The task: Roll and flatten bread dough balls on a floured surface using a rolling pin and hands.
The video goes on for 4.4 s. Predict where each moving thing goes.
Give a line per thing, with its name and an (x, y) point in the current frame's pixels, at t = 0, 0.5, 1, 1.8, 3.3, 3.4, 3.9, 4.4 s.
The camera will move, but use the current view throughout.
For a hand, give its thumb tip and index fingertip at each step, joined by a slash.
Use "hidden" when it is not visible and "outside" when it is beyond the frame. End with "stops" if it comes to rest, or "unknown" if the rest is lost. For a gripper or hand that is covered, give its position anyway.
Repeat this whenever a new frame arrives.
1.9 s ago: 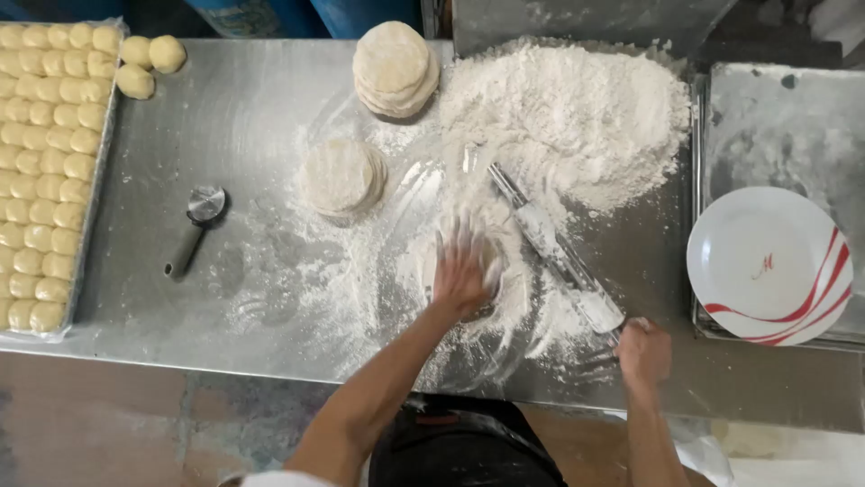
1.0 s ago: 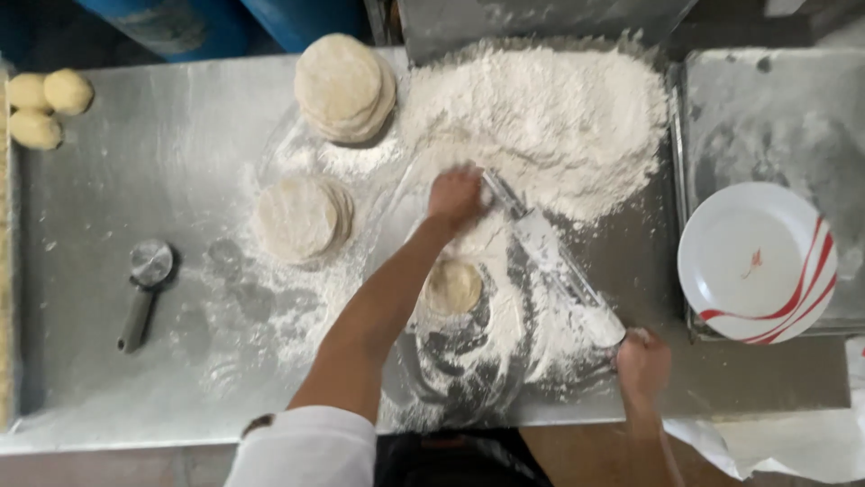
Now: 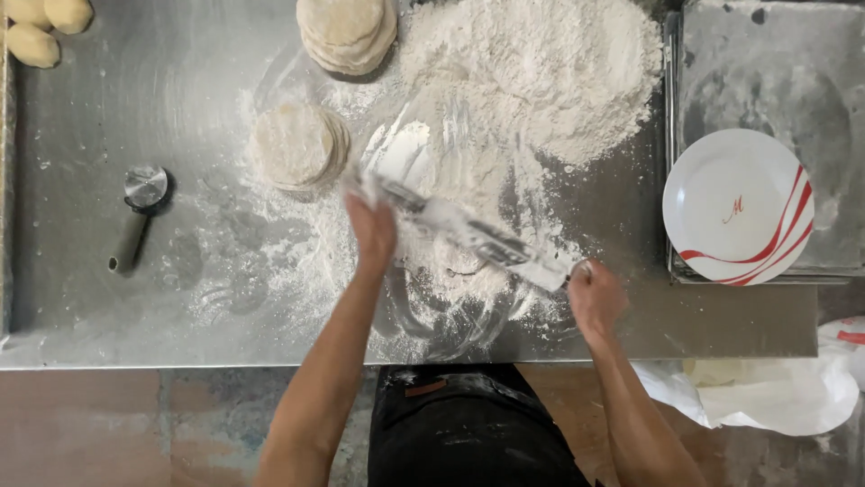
metal rolling pin: (470, 235) (481, 211) (482, 185) (573, 231) (492, 203) (517, 211) (557, 217) (554, 217)
flattened dough piece: (459, 246) (474, 232) (471, 211) (478, 234) (468, 233) (465, 238) (392, 161) (291, 130)
left hand: (376, 173)/(368, 160) (387, 176)/(380, 173) (388, 148)/(384, 152) (482, 239)/(490, 216) (400, 146)/(397, 135) (408, 151)/(408, 146) (401, 176)/(388, 171) (303, 117)/(272, 83)
right hand: (582, 270)/(573, 278) (581, 202)/(576, 217) (576, 183)/(574, 192) (631, 305)/(610, 311) (589, 230)/(583, 242) (615, 257)/(602, 270) (621, 278)/(617, 280) (613, 277)/(608, 276)

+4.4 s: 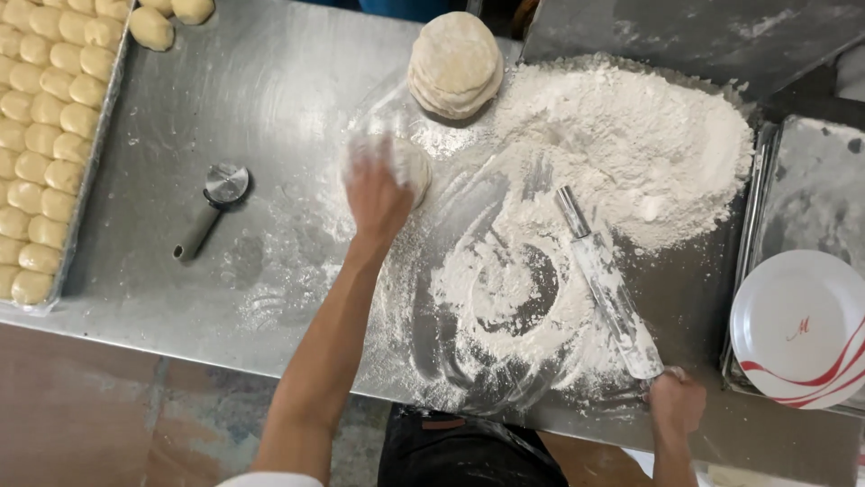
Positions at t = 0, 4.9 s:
metal rolling pin: (614, 298) (641, 306)
yellow dough ball: (157, 4) (200, 15)
left hand: (401, 159)/(381, 122) (195, 4)/outside
right hand: (667, 377)/(658, 371) (689, 359)/(713, 337)

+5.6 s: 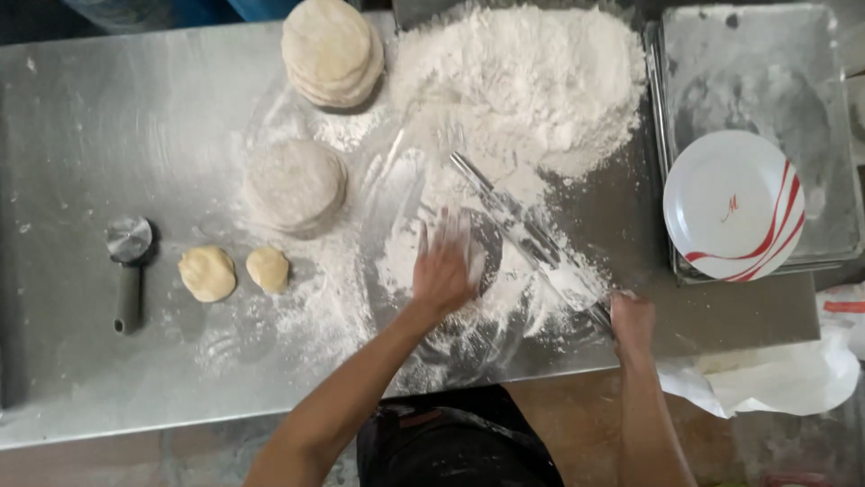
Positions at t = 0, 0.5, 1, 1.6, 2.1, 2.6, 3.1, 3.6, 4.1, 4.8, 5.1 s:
metal rolling pin: (538, 246) (537, 250) (560, 239) (567, 233) (558, 235) (490, 272) (488, 256) (496, 221) (575, 241) (493, 285) (500, 252)
yellow dough ball: (449, 257) (452, 258) (452, 258) (448, 260) (471, 278) (473, 284) (485, 265) (492, 244) (498, 238) (504, 276) (498, 265)
left hand: (481, 248)/(466, 210) (452, 268)/(422, 241) (543, 280)/(524, 244) (483, 281)/(482, 252) (492, 283)/(477, 261) (386, 207)/(370, 192) (391, 227)/(379, 218) (393, 177)/(388, 169) (544, 266)/(514, 254) (378, 235)/(371, 227) (400, 221)/(403, 219)
right hand: (613, 294)/(605, 300) (617, 300)/(609, 302) (619, 305)/(611, 308) (623, 304)/(612, 310) (610, 313)/(622, 307) (596, 293)/(592, 292) (587, 242)/(582, 245) (588, 217)/(580, 225) (648, 305)/(627, 315) (595, 298)/(588, 304) (601, 242)/(595, 242)

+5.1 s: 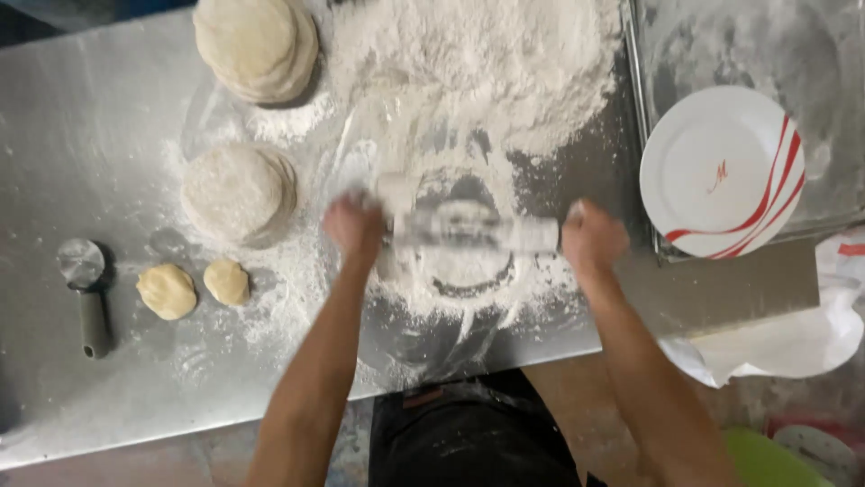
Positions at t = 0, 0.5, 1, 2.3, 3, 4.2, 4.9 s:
metal rolling pin: (470, 231) (469, 213) (551, 234) (576, 225) (549, 221) stops
yellow dough ball: (466, 246) (466, 232) (463, 234) (199, 185) (225, 183) stops
small yellow dough ball: (226, 281) (226, 281) (226, 281) (226, 281) (352, 244) (439, 235) (445, 237)
left hand: (364, 204)/(367, 202) (364, 173)/(366, 179) (458, 218)/(438, 187) (223, 168)/(197, 135) (350, 236)/(340, 226) (408, 200)/(376, 163) (438, 237)/(422, 209)
right hand: (579, 215)/(574, 215) (573, 197)/(568, 205) (632, 298)/(613, 305) (641, 277)/(641, 280) (630, 287)/(632, 293) (622, 288)/(617, 291) (629, 291)/(624, 296)

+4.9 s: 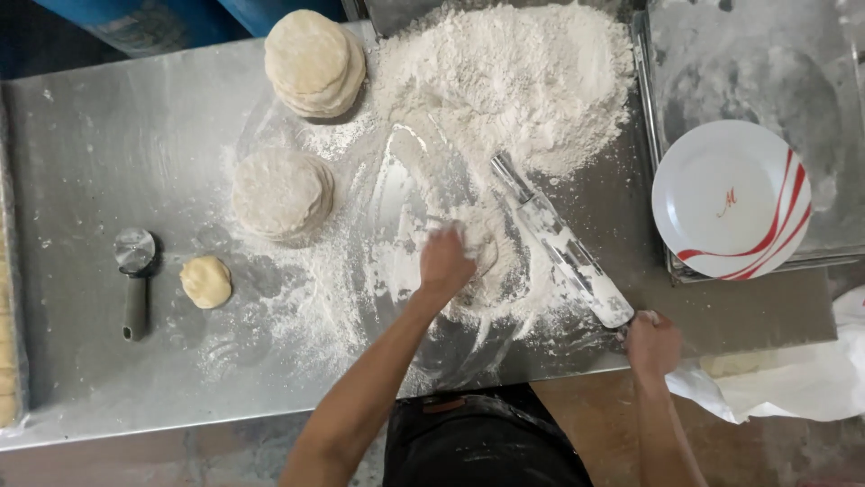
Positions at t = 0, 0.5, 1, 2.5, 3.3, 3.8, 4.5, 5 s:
metal rolling pin: (568, 250) (499, 248) (479, 222) (512, 242) (466, 280) (548, 238) (560, 252) (567, 245)
small yellow dough ball: (470, 250) (469, 265) (475, 239) (481, 243) (476, 249) (478, 235) (285, 180) (253, 174)
left hand: (463, 250)/(450, 224) (390, 214)/(368, 204) (383, 195)/(381, 194) (469, 226)/(428, 207) (391, 209)/(392, 208) (445, 190)/(443, 169) (276, 189)/(258, 185) (288, 161)/(270, 127)
right hand: (646, 313)/(640, 319) (607, 290)/(600, 295) (578, 203)/(578, 207) (600, 298)/(589, 307) (561, 300)/(554, 300) (633, 291)/(629, 294) (624, 314)/(625, 322) unknown

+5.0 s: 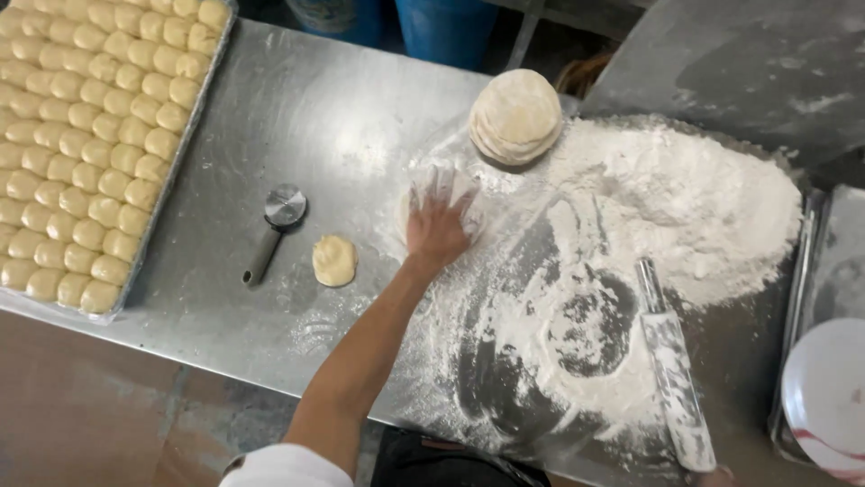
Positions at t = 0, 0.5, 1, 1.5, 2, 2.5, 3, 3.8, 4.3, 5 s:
metal rolling pin: (671, 379) (675, 372) (669, 388) (680, 399) (699, 394) (691, 389) (679, 390) (584, 363) (591, 358) (594, 351)
large yellow dough ball: (334, 260) (340, 266) (399, 292) (560, 310) (560, 310) (551, 322) (574, 354) (581, 357) (599, 334) (614, 320)
left hand: (481, 217)/(477, 179) (338, 262)/(330, 254) (395, 289)/(392, 276) (559, 348)/(534, 313) (701, 342)/(698, 303) (571, 332)/(563, 304) (588, 357)/(577, 328) (504, 283)/(506, 281) (516, 272)/(516, 285) (523, 273)/(535, 254)

